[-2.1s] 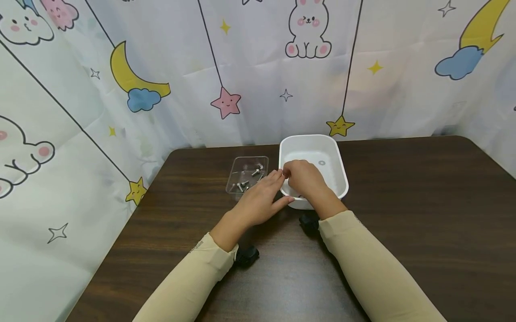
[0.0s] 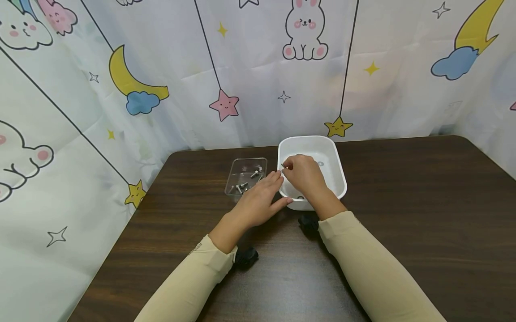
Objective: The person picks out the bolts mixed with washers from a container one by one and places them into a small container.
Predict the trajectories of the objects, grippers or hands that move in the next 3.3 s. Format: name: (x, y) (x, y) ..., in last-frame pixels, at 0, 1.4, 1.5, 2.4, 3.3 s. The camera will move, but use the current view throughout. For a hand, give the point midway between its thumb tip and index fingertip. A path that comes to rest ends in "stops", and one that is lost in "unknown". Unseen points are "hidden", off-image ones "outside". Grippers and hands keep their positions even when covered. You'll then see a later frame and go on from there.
small metal bolt: (283, 167) hidden hidden (246, 183) (245, 189)
left hand: (289, 189) (238, 182) unknown
right hand: (285, 169) (284, 167) (283, 167) (249, 185) (249, 190)

